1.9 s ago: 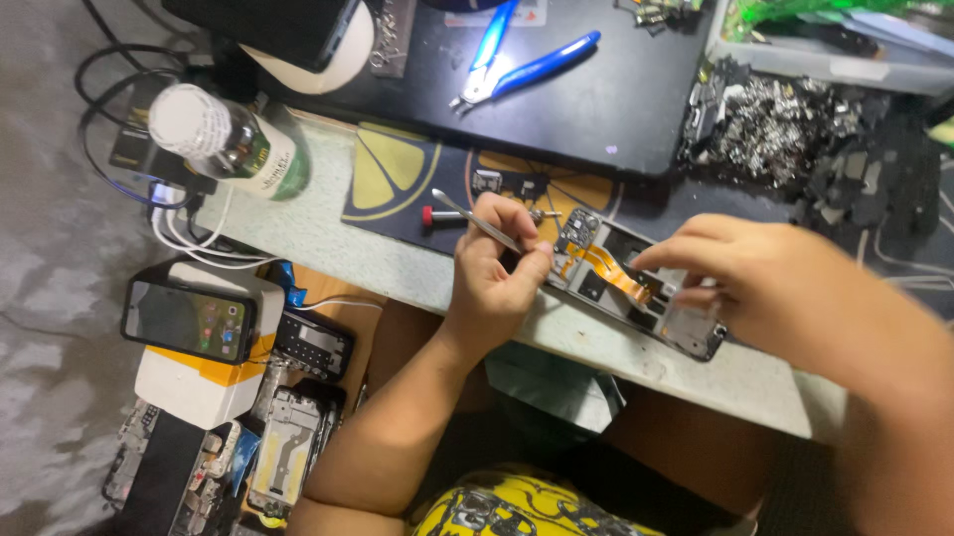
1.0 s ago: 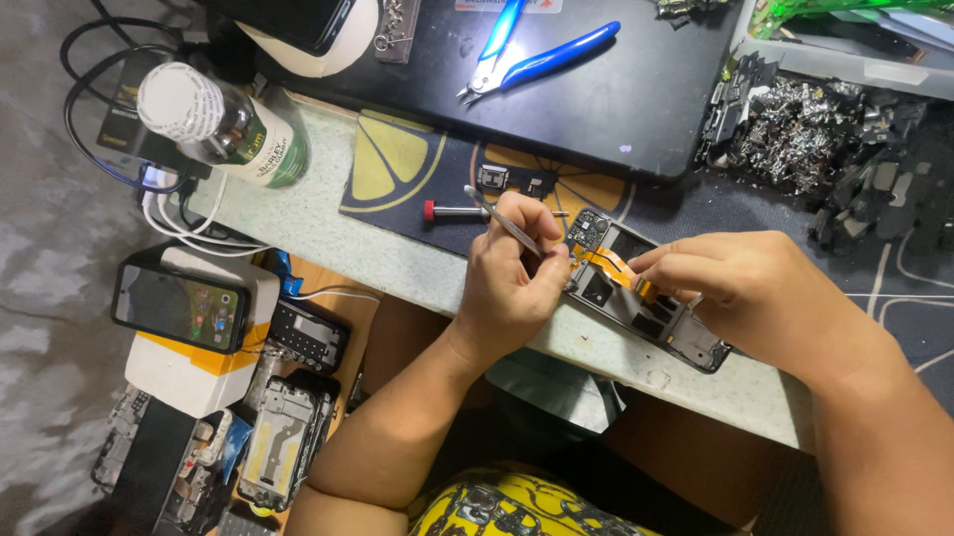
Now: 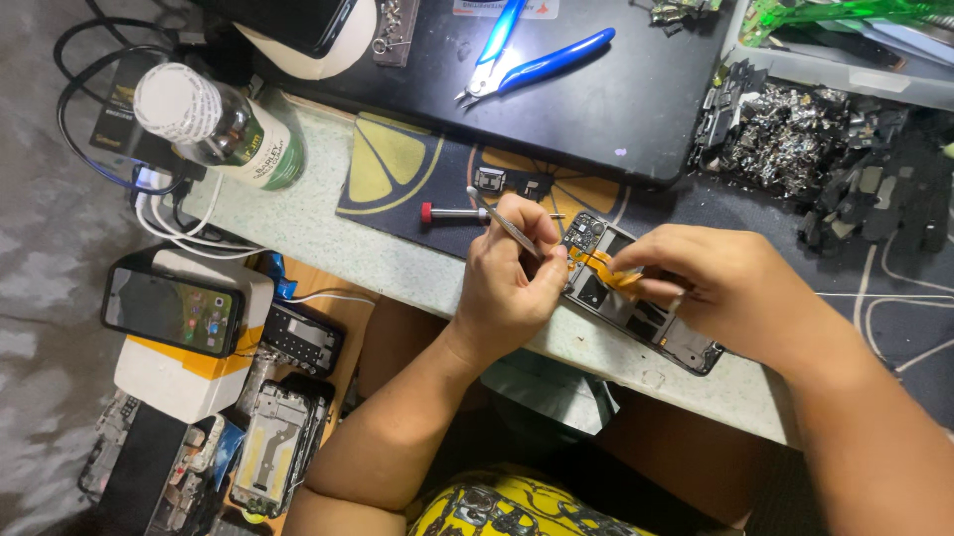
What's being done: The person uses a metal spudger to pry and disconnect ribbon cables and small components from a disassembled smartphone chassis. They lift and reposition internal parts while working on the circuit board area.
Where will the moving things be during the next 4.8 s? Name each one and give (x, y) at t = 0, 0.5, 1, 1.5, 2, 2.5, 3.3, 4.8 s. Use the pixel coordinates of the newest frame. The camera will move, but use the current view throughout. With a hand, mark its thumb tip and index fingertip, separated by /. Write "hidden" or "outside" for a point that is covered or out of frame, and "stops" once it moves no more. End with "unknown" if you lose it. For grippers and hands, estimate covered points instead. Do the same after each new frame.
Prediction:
thin flat metal spudger: (511, 229) (511, 230) (490, 220) (488, 194) (483, 202) (469, 201) (446, 201) (446, 201)
orange ribbon flex cable: (611, 272) (617, 274) (612, 269) (610, 270) (611, 269) (614, 269) (614, 265) (626, 259)
red-capped precision screwdriver: (481, 214) (481, 214) (481, 214) (481, 214) (481, 214) (501, 219) (495, 225) (495, 225)
left hand: (563, 246)/(545, 234) (564, 246)/(546, 235) (493, 252)/(491, 232) (494, 198)/(493, 187) (488, 204)/(488, 195) (500, 224)/(493, 206) (421, 188)/(430, 176) unknown
right hand: (636, 295)/(619, 265) (646, 289)/(610, 274) (649, 294)/(611, 274) (660, 299)/(617, 278) (660, 296)/(632, 275) (660, 292)/(634, 273) (644, 286)/(622, 266) (662, 291)/(643, 269)

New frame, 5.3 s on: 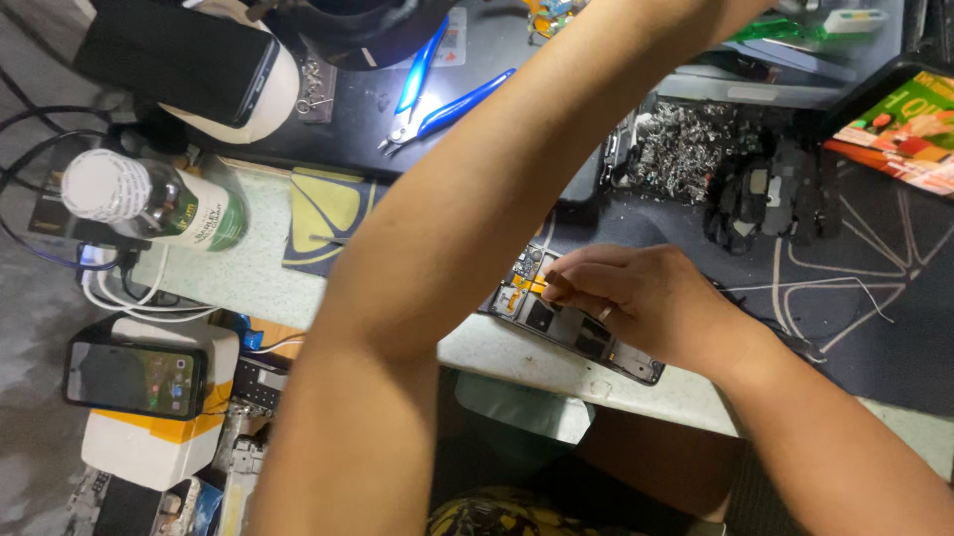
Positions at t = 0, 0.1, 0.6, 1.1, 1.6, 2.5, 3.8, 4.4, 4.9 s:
silver-handled precision knife: hidden hidden (712, 82) (411, 344) (440, 370) (446, 371) (451, 374) (465, 382) (473, 384)
right hand: (569, 308)/(560, 289) (569, 307)/(562, 288) (576, 301)/(557, 277) (557, 293)/(548, 278) stops

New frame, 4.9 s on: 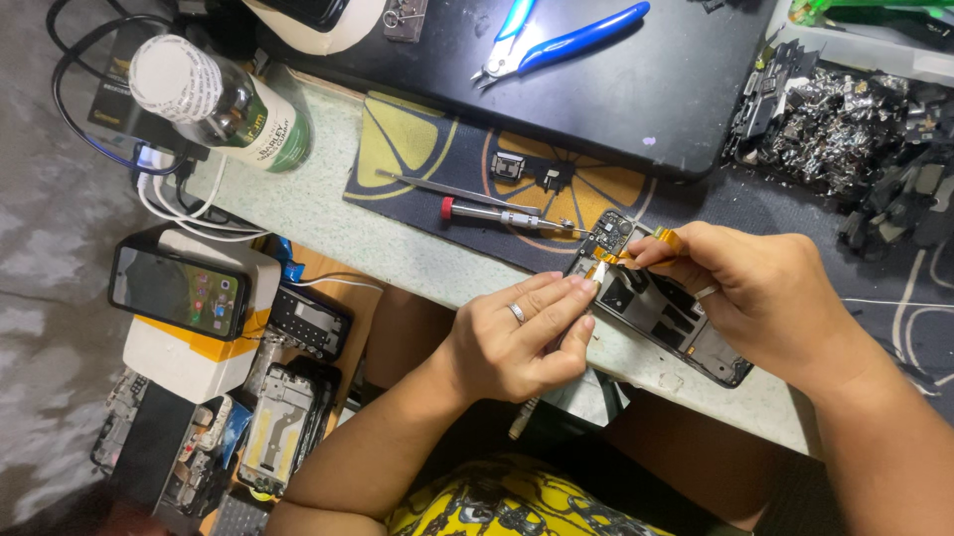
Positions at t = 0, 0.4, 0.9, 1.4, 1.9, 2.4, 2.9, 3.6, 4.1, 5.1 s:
orange ribbon flex cable: (641, 255) (640, 254) (642, 253) (641, 254) (639, 255) (636, 271) (637, 276) (646, 271) stops
left hand: (586, 320)/(570, 329) (583, 320)/(575, 315) (588, 319)/(576, 318) (587, 320)/(571, 327) (570, 315)/(573, 305) (569, 311)/(570, 300) (573, 312)/(572, 303) (573, 306)/(574, 300) stops
right hand: (653, 270)/(648, 245) (654, 270)/(649, 244) (654, 269)/(648, 246) (654, 271)/(651, 249) (656, 271)/(650, 246) (677, 293)/(654, 273) (676, 315)/(668, 291) (832, 302)/(856, 265) (786, 366)/(806, 337) (801, 349)/(823, 315)

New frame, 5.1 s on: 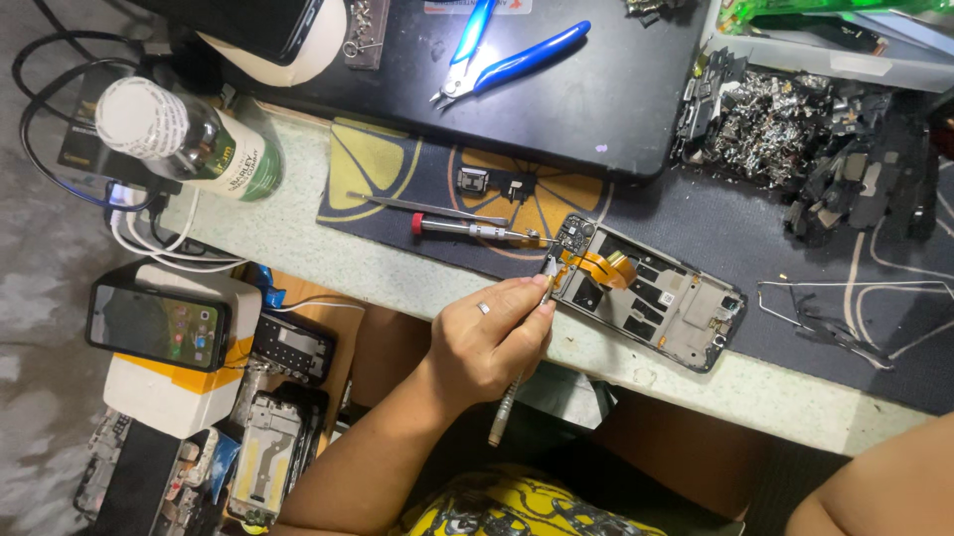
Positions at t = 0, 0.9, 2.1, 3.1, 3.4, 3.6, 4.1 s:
left hand: (546, 306)/(544, 303) (542, 308)/(540, 305) (544, 318)/(538, 303) (552, 323)/(548, 314) (551, 321)/(546, 310) (554, 323)/(547, 310) (557, 327)/(552, 322)
right hand: (764, 336)/(781, 301) (637, 311)/(614, 275) (655, 282)/(620, 271) (622, 268)/(612, 257) (627, 272)/(609, 259) stops

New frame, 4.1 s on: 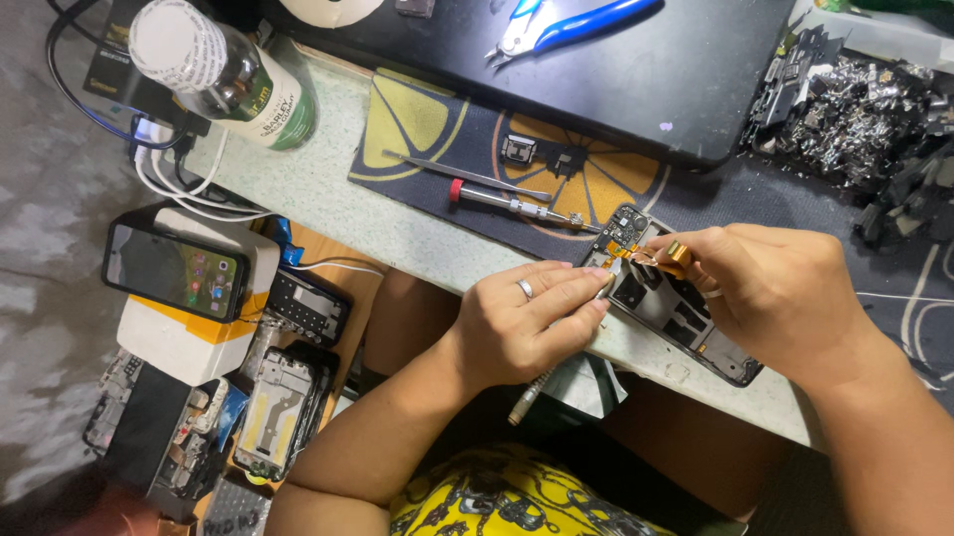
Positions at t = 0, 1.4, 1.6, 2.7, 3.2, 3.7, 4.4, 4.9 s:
silver-handled precision knife: (562, 345) (574, 350) (573, 350) (597, 357) stops
left hand: (597, 311)/(593, 306) (604, 308)/(582, 322) (604, 312)/(590, 316) (620, 318)/(602, 327) (616, 326)/(609, 307) stops
right hand: (677, 260)/(661, 243) (675, 268)/(662, 244) (678, 267)/(664, 246) (673, 261)/(668, 246) (675, 258)/(673, 244) (682, 262)/(680, 248) (677, 267)/(679, 252) (679, 267)/(671, 249)

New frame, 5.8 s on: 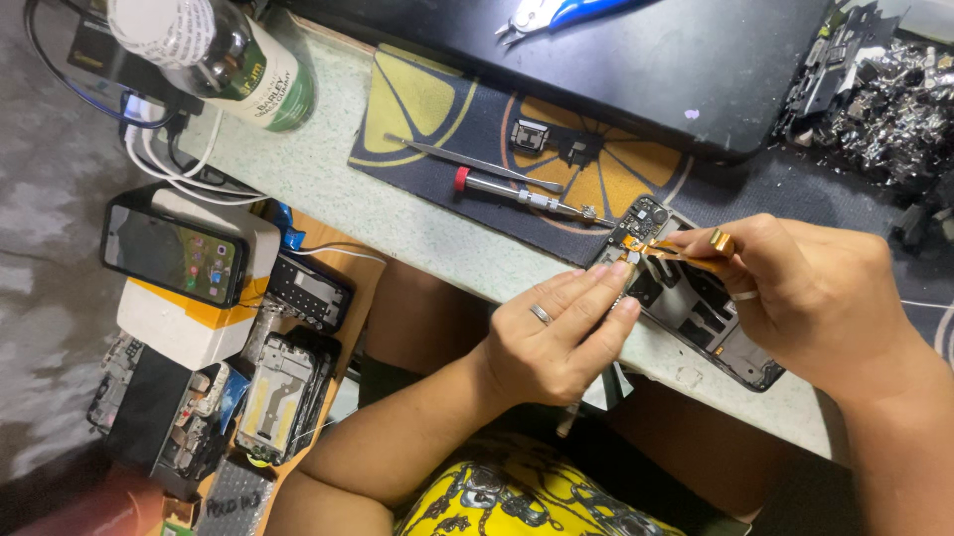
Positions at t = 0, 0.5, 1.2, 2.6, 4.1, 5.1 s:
silver-handled precision knife: (596, 348) (588, 340) (599, 344) (570, 353) (498, 252) (485, 249)
orange ribbon flex cable: (696, 259) (694, 236) (699, 251) (836, 194) (720, 155) hidden
left hand: (617, 323)/(626, 298) (615, 309)/(625, 292) (615, 320)/(626, 295) (613, 311)/(609, 295) (577, 170)/(577, 154) (566, 202)/(572, 178)
right hand: (707, 254)/(721, 244) (708, 227)/(718, 216) (712, 245)/(717, 232) (803, 206)/(802, 198) (784, 177)/(764, 165) (688, 188)/(697, 165)

